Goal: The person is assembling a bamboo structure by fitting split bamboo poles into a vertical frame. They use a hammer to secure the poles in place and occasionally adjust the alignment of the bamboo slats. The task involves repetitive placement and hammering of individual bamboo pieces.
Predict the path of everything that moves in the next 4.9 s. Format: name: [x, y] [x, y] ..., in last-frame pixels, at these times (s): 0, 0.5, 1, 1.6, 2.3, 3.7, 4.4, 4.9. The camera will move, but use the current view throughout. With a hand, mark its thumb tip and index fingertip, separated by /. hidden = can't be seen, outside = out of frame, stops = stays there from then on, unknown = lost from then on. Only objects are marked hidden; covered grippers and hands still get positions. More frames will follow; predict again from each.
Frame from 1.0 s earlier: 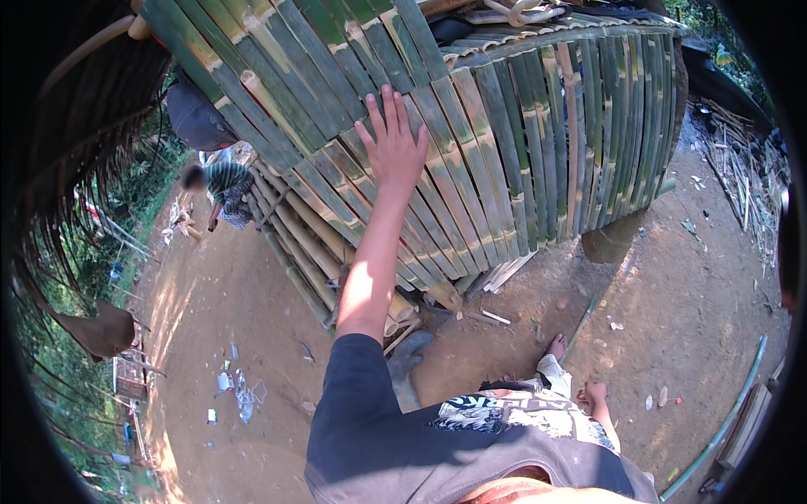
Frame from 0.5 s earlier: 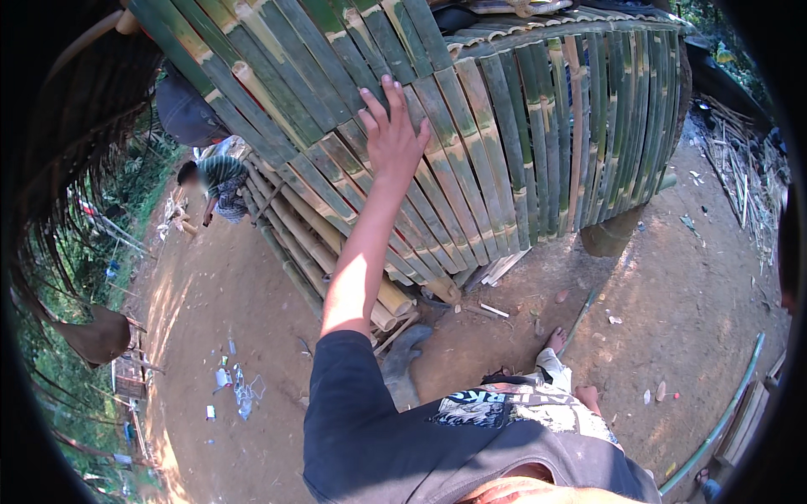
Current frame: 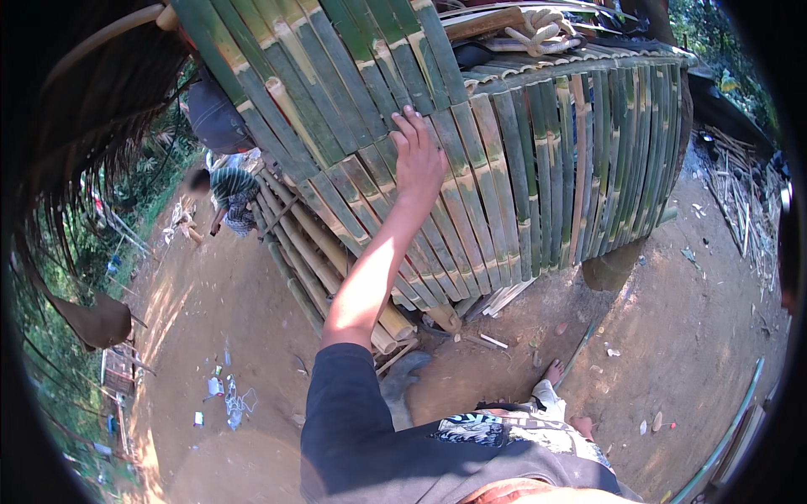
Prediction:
left hand: [438, 149]/[414, 113] [432, 142]/[412, 129] [448, 373]/[444, 374] [452, 356]/[450, 359] outside outside [501, 263]/[498, 260] [530, 274]/[528, 269]
right hand: [570, 418]/[569, 422] [574, 414]/[575, 418] [566, 414]/[574, 415] [553, 389]/[554, 393] [582, 261]/[580, 264] [582, 237]/[581, 236] [605, 110]/[606, 110] [588, 4]/outside

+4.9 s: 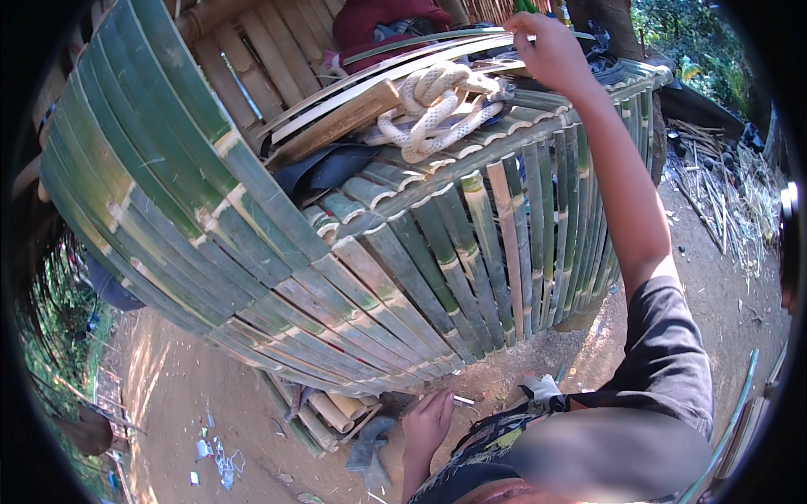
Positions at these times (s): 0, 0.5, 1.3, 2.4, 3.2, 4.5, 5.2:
dark green split bamboo slat: [426, 40] [442, 37] [392, 79] [279, 93] outside [409, 75] [409, 75]
olive green split bamboo slat: [385, 69] [385, 69] [385, 69] [385, 69] [385, 69] [433, 12] [257, 108]
left hand: [451, 397]/[449, 390] [468, 343]/[465, 336] [543, 107]/[483, 74] [319, 233]/[302, 225] [379, 223]/[372, 219] [393, 187]/[384, 175] [344, 236]/[316, 226]
right hand: [517, 34]/[509, 24] [554, 31]/[542, 17] [569, 177]/[550, 144] [203, 28]/[210, 40] outside outside/[400, 11] [227, 49]/[214, 82]

